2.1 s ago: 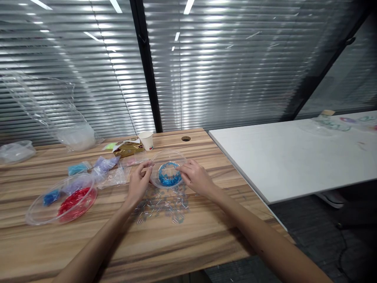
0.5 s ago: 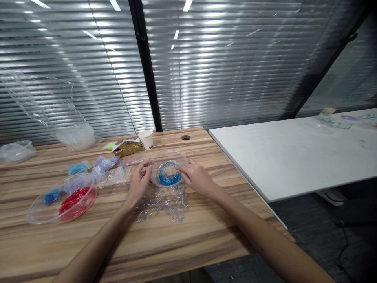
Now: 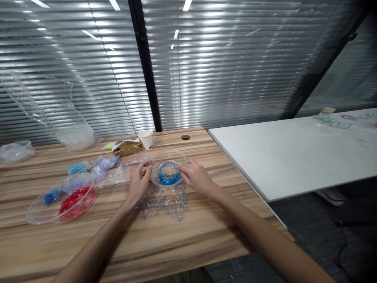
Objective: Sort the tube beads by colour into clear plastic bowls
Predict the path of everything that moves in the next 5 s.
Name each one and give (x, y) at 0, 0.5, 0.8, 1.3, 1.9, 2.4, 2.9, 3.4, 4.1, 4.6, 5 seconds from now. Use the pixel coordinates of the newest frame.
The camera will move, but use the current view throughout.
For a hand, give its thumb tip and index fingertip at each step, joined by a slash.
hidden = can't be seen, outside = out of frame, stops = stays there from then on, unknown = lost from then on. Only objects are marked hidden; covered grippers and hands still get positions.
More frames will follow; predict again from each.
clear bowl of blue beads: (169, 171) (169, 171) (170, 170) (173, 169) (181, 175) (182, 176) (177, 172) (174, 170) (165, 167) (168, 175) (160, 176)
left hand: (154, 165)/(153, 162) (154, 165)/(153, 162) (154, 165)/(154, 162) (158, 168)/(158, 160) (164, 176)/(165, 165) (163, 179)/(165, 167) (159, 173)/(158, 163) (157, 173)/(156, 162) (150, 165)/(151, 163) (146, 163)/(149, 157) (151, 187)/(139, 183)
right hand: (181, 172)/(175, 170) (181, 171)/(174, 168) (184, 168)/(175, 163) (183, 166)/(179, 163) (180, 172)/(176, 166) (176, 184)/(169, 182) (185, 171)/(174, 162) (182, 175)/(174, 173) (183, 157)/(182, 150) (184, 157)/(178, 154) (180, 161)/(172, 159)

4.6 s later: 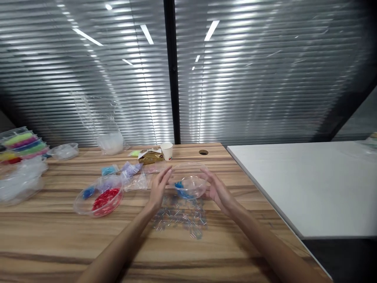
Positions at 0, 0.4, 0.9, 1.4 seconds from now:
clear bowl of blue beads: (190, 186) (182, 186) (122, 200) (83, 215)
left hand: (171, 172)/(172, 167) (175, 195)/(164, 190) (114, 216)/(103, 218) (76, 227)/(73, 216)
right hand: (206, 171)/(199, 168) (202, 174)/(193, 171) (198, 181)/(191, 179) (196, 184)/(190, 181)

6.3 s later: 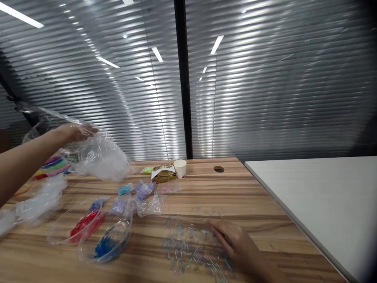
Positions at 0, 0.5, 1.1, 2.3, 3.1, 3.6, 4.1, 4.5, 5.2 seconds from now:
empty clear plastic bowl: hidden (101, 127) (89, 78) (249, 176) (257, 175) (261, 175) (262, 174) (271, 176) (243, 181)
empty clear plastic bowl: hidden (101, 124) (89, 75) (239, 168) (200, 161) stops
clear plastic bag of stacked bowls: (91, 151) (110, 154) stops
pile of loose tube beads: (194, 248) (194, 248) (194, 248) (194, 248) (194, 248) (194, 248) (194, 248) (194, 248) (187, 238)
left hand: (96, 134)/(96, 132) (91, 120)/(85, 118) (76, 91)/(69, 94) (230, 183)/(226, 182) (209, 174)/(210, 169) (213, 192)/(212, 186) (229, 193)/(224, 183) (251, 236)/(248, 217) (246, 267)/(248, 240)
right hand: (217, 232)/(206, 224) (218, 231)/(206, 221) (221, 222)/(211, 213) (252, 186)/(246, 180) unknown

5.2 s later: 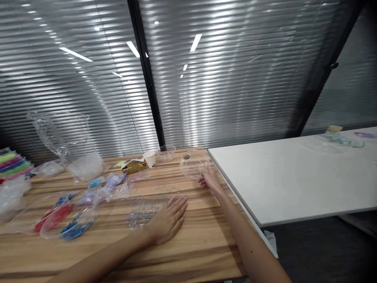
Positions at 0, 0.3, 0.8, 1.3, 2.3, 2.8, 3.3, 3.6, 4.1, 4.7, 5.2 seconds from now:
empty clear plastic bowl: (195, 164) (196, 170) (192, 169) (191, 171) (191, 171) (196, 169) (173, 171) (171, 175) (169, 175) stops
pile of loose tube beads: (146, 212) (157, 216) (161, 220) (159, 222) (154, 221) stops
left hand: (184, 222)/(191, 205) (164, 198)/(168, 187) (149, 196)/(147, 188) (155, 196)/(159, 187) (159, 209)/(163, 190) (156, 199)/(162, 191) (155, 202)/(158, 205) (151, 204)/(156, 204) (148, 208)/(155, 206) (151, 207)/(155, 204) (153, 207)/(155, 206)
right hand: (201, 173)/(201, 170) (204, 173)/(203, 178) (186, 176)/(185, 178) (164, 203)/(168, 190) (163, 206)/(161, 188) (198, 172)/(204, 178) (181, 183)/(181, 182) (178, 185)/(178, 183) (176, 187)/(176, 184) stops

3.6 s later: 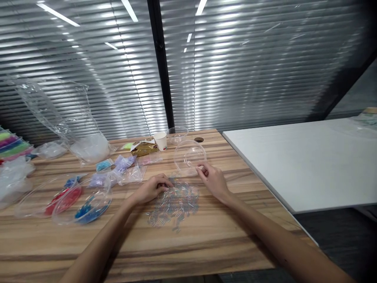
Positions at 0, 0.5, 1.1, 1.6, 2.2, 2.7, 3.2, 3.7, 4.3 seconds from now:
empty clear plastic bowl: (190, 157) (188, 158) (187, 159) (187, 159) (187, 159) (187, 159) (185, 159) (172, 167) (176, 164)
left hand: (169, 188)/(173, 188) (166, 192)/(173, 190) (169, 191)/(172, 188) (171, 191)/(172, 190) (167, 187)/(170, 190) (169, 187)/(170, 190) (166, 178)/(168, 180) (170, 182)/(173, 184) (166, 177)/(170, 174)
right hand: (198, 169)/(197, 167) (196, 171)/(194, 167) (196, 172)/(193, 167) (196, 172)/(193, 167) (196, 172)/(193, 166) (196, 172)/(193, 166) (197, 171)/(193, 166) (191, 183)/(184, 178) (194, 177)/(189, 172)

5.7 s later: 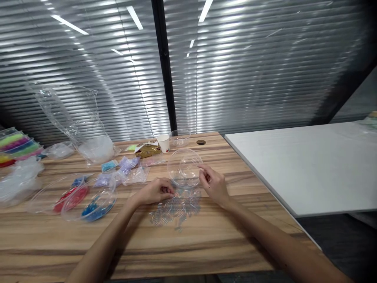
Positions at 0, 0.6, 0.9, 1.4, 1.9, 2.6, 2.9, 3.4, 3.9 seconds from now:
left hand: (173, 197)/(175, 196) (173, 195)/(173, 196) (173, 192)/(173, 194) (173, 185)/(173, 187) (173, 182)/(174, 185) (174, 183)/(175, 185) stops

